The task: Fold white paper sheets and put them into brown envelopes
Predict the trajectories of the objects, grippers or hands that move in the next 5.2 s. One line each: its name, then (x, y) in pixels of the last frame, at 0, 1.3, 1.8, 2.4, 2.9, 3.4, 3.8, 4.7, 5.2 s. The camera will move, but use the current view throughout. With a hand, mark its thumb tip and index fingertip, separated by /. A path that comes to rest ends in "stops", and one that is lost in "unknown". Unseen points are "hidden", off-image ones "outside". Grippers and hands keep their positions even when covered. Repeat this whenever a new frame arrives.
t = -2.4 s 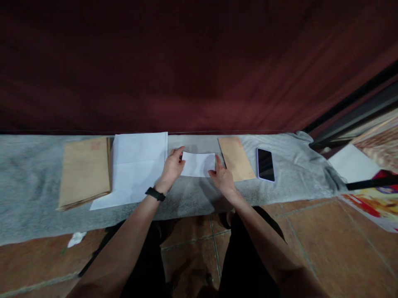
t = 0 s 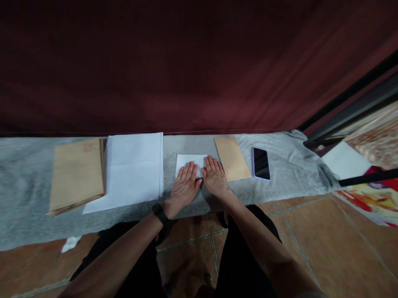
left hand: (199, 181)/(197, 167) (188, 172)/(185, 159) (194, 171)/(193, 159) (189, 169)/(183, 157) (189, 169)/(183, 157) (189, 170)/(184, 157) (188, 170)/(183, 158) (197, 186)/(199, 173) (195, 187)/(192, 171)
right hand: (203, 170)/(206, 159) (202, 175)/(204, 162) (202, 174)/(204, 162) (205, 170)/(209, 159) (201, 168)/(204, 156) (196, 173)/(198, 161) (203, 171)/(205, 159) (203, 175)/(202, 162) (200, 179)/(203, 165)

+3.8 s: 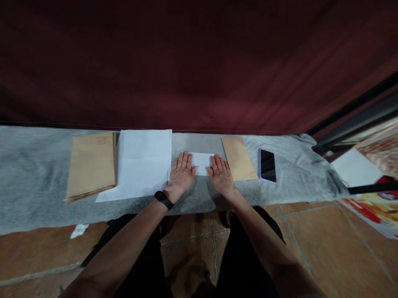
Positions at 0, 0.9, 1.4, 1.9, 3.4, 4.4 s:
left hand: (195, 168)/(190, 155) (203, 184)/(205, 170) (201, 184)/(198, 169) (198, 180)/(191, 167) (198, 170)/(196, 158) (186, 172)/(194, 167)
right hand: (209, 169)/(212, 158) (210, 173)/(209, 160) (207, 176)/(210, 163) (209, 175)/(214, 162) (205, 169)/(209, 157) (217, 173)/(209, 162)

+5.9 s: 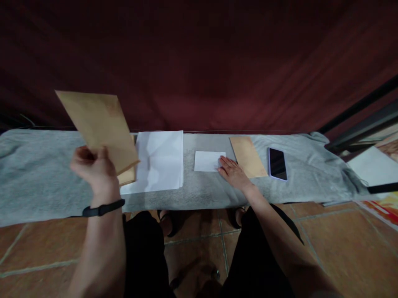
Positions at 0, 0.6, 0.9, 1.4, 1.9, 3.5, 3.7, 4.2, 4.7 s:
brown envelope with red stamp mark: (139, 154) (187, 150) (193, 150) (192, 151) (196, 154) (195, 165) stops
right hand: (219, 170)/(218, 160) (218, 160)/(213, 161) (212, 161)/(210, 163) (214, 161)/(211, 160) (216, 159)/(216, 160) (218, 168)/(215, 164) (217, 170)/(215, 167) (216, 168)/(214, 165) (220, 161)/(221, 160)

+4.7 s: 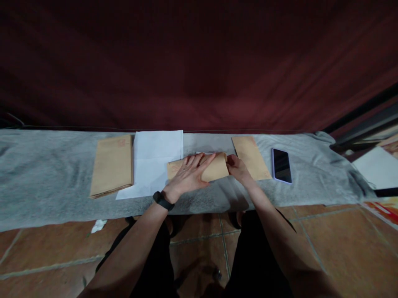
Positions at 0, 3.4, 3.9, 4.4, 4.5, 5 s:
brown envelope with red stamp mark: (198, 170) (215, 181) (212, 180) (200, 170) (196, 169) (195, 163)
left hand: (209, 182)/(214, 155) (204, 191)/(217, 168) (208, 192)/(223, 171) (202, 183)/(211, 159) (200, 182)/(207, 156) (199, 177)/(200, 148)

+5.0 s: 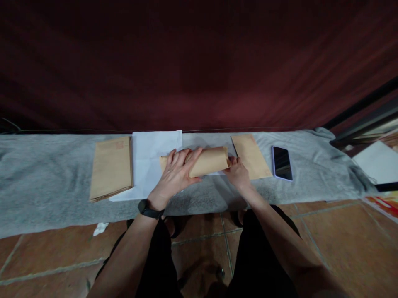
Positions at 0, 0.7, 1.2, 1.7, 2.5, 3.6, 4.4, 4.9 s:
folded white paper sheet: (215, 173) (213, 163) (213, 164) (234, 145) (220, 158) (223, 162) (222, 157) hidden
brown envelope with red stamp mark: (195, 163) (179, 163) (179, 163) (179, 162) (181, 163) (193, 168) stops
left hand: (200, 177)/(200, 148) (184, 177)/(181, 147) (184, 177)/(181, 148) (184, 177)/(182, 148) (186, 177)/(186, 148) (198, 183)/(199, 152) (202, 183)/(208, 156) (202, 182)/(210, 156)
right hand: (223, 168)/(231, 160) (226, 165)/(228, 165) (222, 167)/(230, 163) (245, 150)/(245, 148) (228, 161)/(229, 162) (223, 157)/(223, 161) (219, 168)/(218, 169) (217, 160)/(216, 167)

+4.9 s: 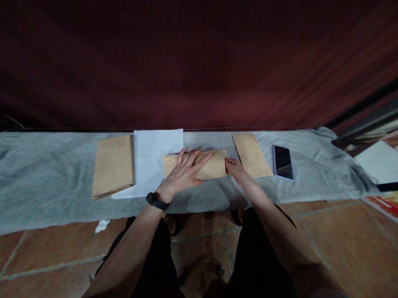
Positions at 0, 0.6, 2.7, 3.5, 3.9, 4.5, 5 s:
brown envelope with red stamp mark: (195, 166) (200, 158) (197, 148) (210, 156) stops
left hand: (203, 180)/(210, 155) (205, 175)/(208, 151) (197, 155)/(195, 156) (201, 161)/(198, 146) (202, 162)/(205, 151) (214, 161)/(218, 151) (212, 174)/(215, 163)
right hand: (218, 159)/(216, 165) (222, 155)/(220, 160) (223, 158)/(223, 161) (220, 167)/(222, 172) (218, 163)/(217, 154) (215, 168)/(213, 155) (212, 181)/(211, 165)

